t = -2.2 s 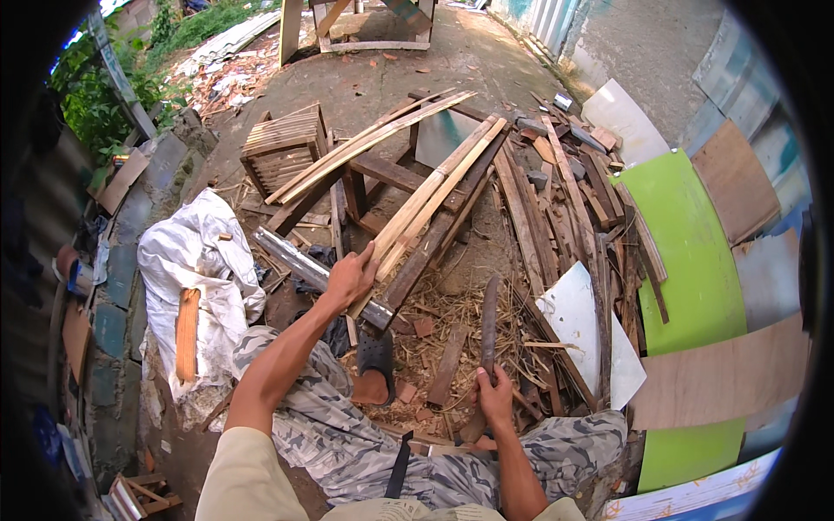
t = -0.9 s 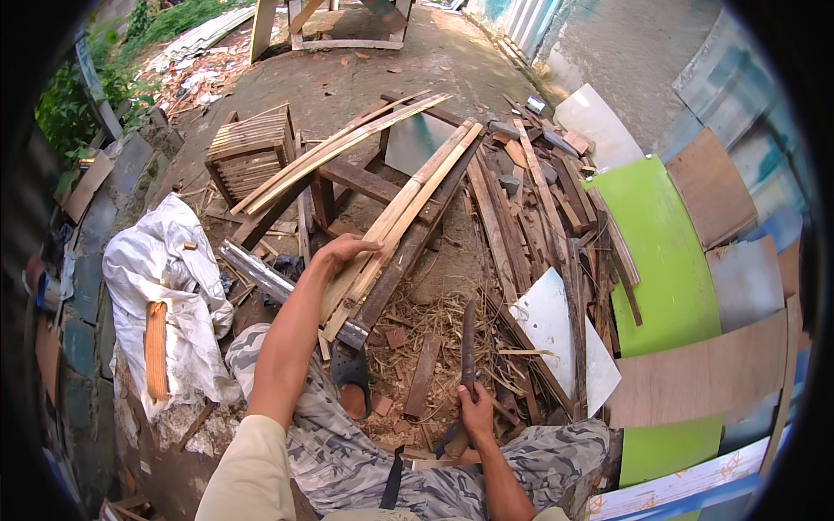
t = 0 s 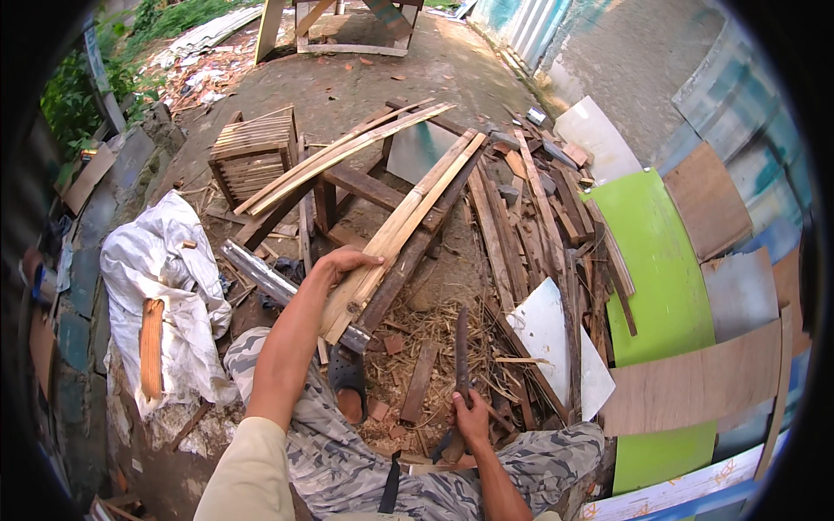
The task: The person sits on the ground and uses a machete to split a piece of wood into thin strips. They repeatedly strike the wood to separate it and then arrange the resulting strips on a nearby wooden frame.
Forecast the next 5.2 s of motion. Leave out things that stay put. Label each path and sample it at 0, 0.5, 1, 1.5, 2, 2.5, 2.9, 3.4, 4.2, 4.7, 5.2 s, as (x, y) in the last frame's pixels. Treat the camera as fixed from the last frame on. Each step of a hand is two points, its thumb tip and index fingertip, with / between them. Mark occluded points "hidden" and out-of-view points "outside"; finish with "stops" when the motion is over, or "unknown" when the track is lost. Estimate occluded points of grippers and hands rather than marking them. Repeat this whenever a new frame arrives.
machete: (461, 378) (461, 376) (451, 378) (447, 382) (437, 378) (438, 379) (439, 382) (440, 384) (436, 385) (429, 385) (427, 385)
wide pale bamboo strip: (401, 215) (395, 213) (386, 223) stops
thin pale bamboo strip: (345, 148) (345, 148) (345, 148) (361, 175) (366, 191) (378, 204) (372, 220) stops
pale bamboo strip: (336, 147) (336, 147) (336, 147) (336, 147) (336, 147) (336, 147) (336, 147) (336, 147) (354, 163) (379, 187) (383, 193)
pale bamboo strip: (322, 151) (322, 151) (322, 151) (322, 151) (322, 151) (322, 151) (322, 151) (322, 151) (346, 166) (365, 184) (376, 184)
left hand: (384, 261)/(377, 268) (379, 260)/(373, 265) (325, 210)/(317, 204) (304, 235)/(299, 225) (310, 265)/(304, 255) (328, 268)/(317, 276) (333, 268)/(323, 277) (297, 216)/(290, 209) (306, 218)/(296, 215) (314, 255)/(303, 252) (311, 259)/(300, 256)
right hand: (456, 393)/(455, 398) (455, 392)/(454, 396) (446, 396)/(446, 401) (444, 399)/(445, 402) (437, 399)/(438, 399) (438, 400)/(441, 399) (439, 402)/(440, 402) (439, 403)/(441, 404) (436, 405)/(439, 405) stops

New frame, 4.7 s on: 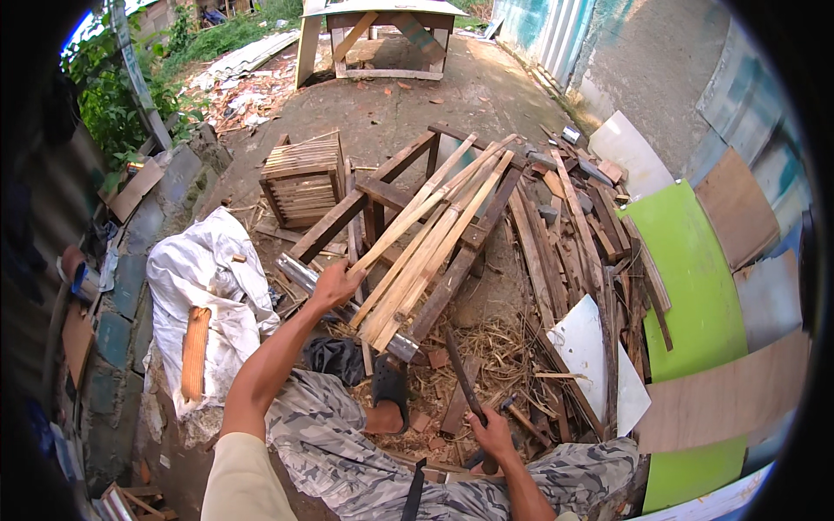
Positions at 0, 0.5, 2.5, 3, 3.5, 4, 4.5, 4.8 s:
machete: (470, 396) (468, 395) (469, 408) (471, 406) (519, 402) (507, 403) (451, 397) (438, 407)
pale bamboo strip: (425, 207) (429, 213) (411, 237) (411, 222) stops
pale bamboo strip: (412, 204) (423, 204) (400, 230) (402, 214) stops
left hand: (364, 271)/(353, 268) (362, 274)/(350, 271) (393, 279)/(385, 254) (402, 279)/(396, 251) (484, 330)/(483, 298) (519, 403)/(516, 410) (461, 405)/(455, 401) (446, 415)/(439, 414)
right hand: (470, 415)/(476, 413) (469, 416)/(475, 415) (470, 424)/(476, 421) (471, 420)/(477, 418) (514, 411)/(514, 413) (534, 410)/(528, 416) (594, 422)/(611, 421) (592, 425)/(600, 425)

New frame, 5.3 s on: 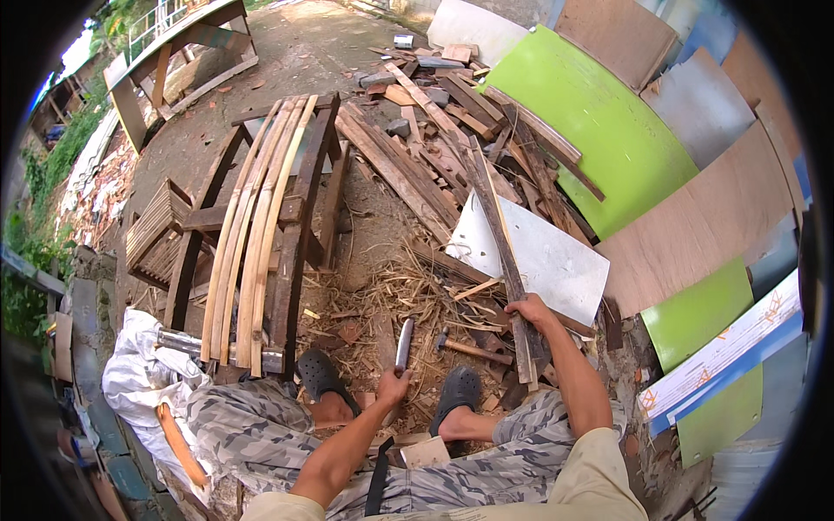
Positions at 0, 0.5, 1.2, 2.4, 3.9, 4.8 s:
machete: (400, 365) (383, 398) (408, 366) (397, 379) stops
bamboo strip with dark back: (500, 247) (395, 217) (369, 282) (262, 197) (212, 226) (213, 249)
bamboo strip with dark back: (506, 245) (396, 218) (425, 243) (387, 303) (386, 295) (315, 217)
bamboo strip with dark brown back: (496, 249) (386, 225) (425, 232) (403, 253) (398, 242) (418, 235)
left hand: (411, 371)/(401, 370) (386, 333)/(403, 343) (384, 360)/(379, 370) (242, 334)/(229, 335) (207, 291)/(190, 288) (339, 348)/(330, 357)
right hand: (507, 308)/(513, 310) (378, 316)/(381, 319) (416, 341)/(429, 339) (383, 348)/(387, 357) (385, 350)/(389, 358) (408, 321)/(435, 306)

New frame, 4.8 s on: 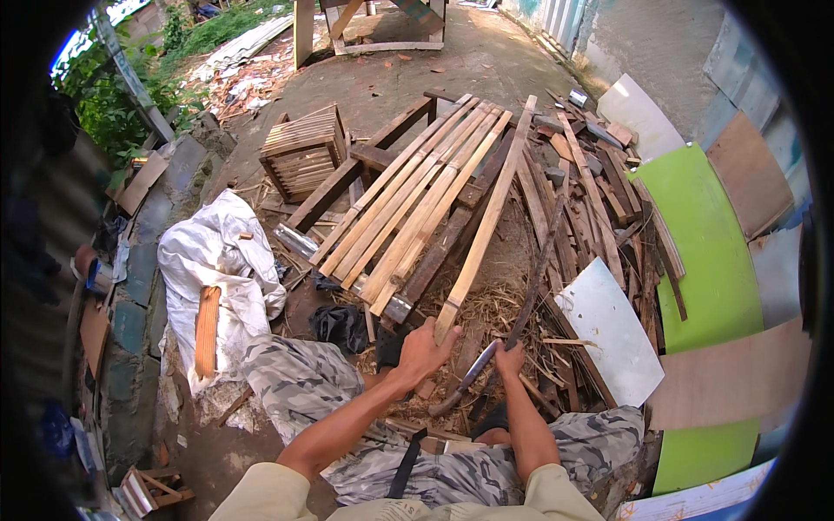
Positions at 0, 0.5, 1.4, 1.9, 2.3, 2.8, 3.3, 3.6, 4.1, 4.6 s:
bamboo strip with dark back: (493, 215) (363, 167) (365, 176) (368, 180) (361, 188) stops
bamboo strip with dark brown back: (538, 274) (534, 284) (533, 280) (540, 272) (474, 203) (422, 175) (346, 172) (351, 175) (351, 183) (350, 173)
left hand: (458, 328)/(438, 333) (329, 235)/(314, 229) (337, 223)/(328, 220) (337, 215)/(326, 207) (436, 303)/(430, 314) (385, 294)/(383, 308) (316, 229)/(298, 231) (323, 225)/(307, 223) (330, 208)/(323, 220) (330, 202)/(322, 224)
right hand: (495, 340)/(520, 339) (488, 370)/(488, 373) (510, 343)/(509, 346) (515, 325)/(511, 330) (454, 278)/(447, 282) (422, 278)/(418, 265) (472, 327)/(476, 319) (474, 337)/(478, 331) (417, 276)/(424, 258) (357, 246)/(364, 223)

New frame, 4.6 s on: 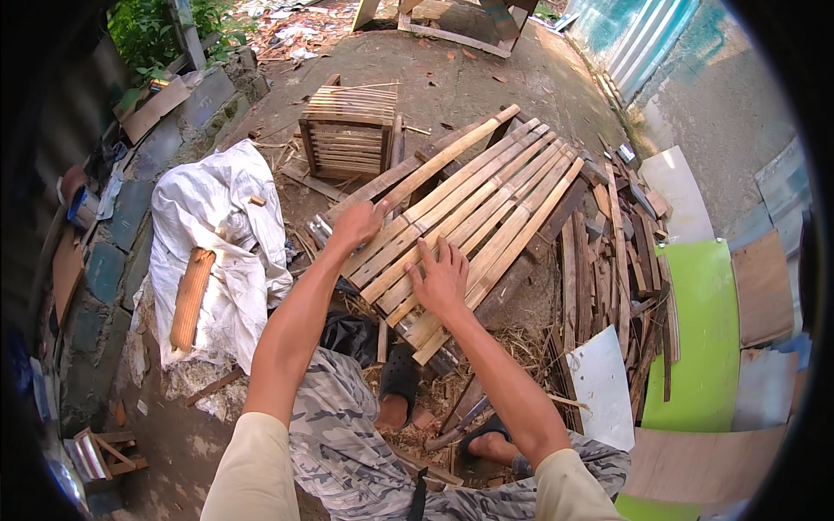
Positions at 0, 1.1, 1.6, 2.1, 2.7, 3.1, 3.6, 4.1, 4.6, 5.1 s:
left hand: (388, 203)/(368, 222) (383, 203)/(371, 197) (406, 211)/(394, 205) (407, 216)/(406, 203) (402, 209)/(397, 196) (387, 194)/(385, 187) (388, 192)/(385, 187) (390, 192)/(386, 190) (390, 191)/(387, 191) (398, 227)/(394, 207)
right hand: (410, 267)/(424, 242) (460, 315)/(481, 291) unknown

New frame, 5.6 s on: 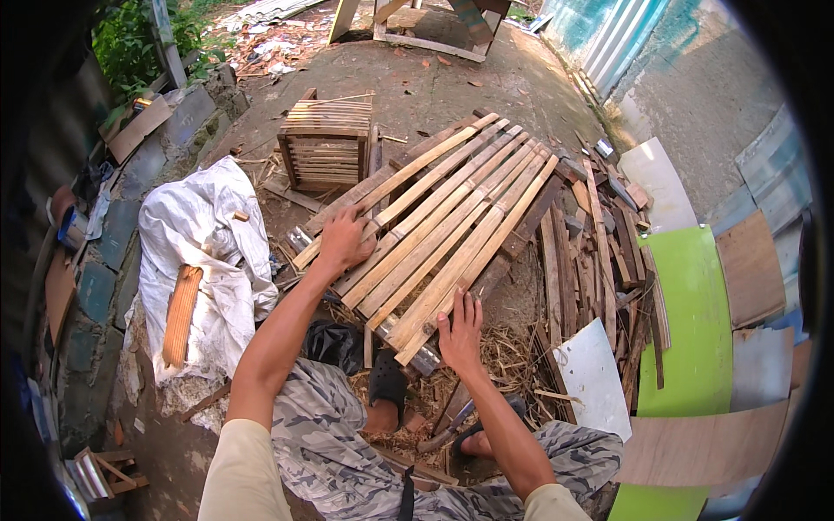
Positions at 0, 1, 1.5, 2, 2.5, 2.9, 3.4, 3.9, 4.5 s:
bamboo strip with dark back: (405, 198) (406, 195) (406, 195) (403, 200) (388, 203) (398, 196) stops
left hand: (372, 239)/(368, 219) (400, 242)/(398, 228) (395, 238)/(396, 227) (380, 229)/(373, 221) (298, 262)/(298, 262) (308, 251)/(306, 251) (328, 262)/(309, 267) (336, 276)/(318, 278) (341, 280)/(339, 295)
right hand: (440, 315)/(460, 291) (438, 314)/(457, 290) (439, 315)/(459, 292) (441, 315)/(461, 290) (437, 312)/(455, 286) (439, 312)/(459, 288) (439, 312)/(460, 287) (440, 315)/(460, 290) (413, 285)/(423, 265)

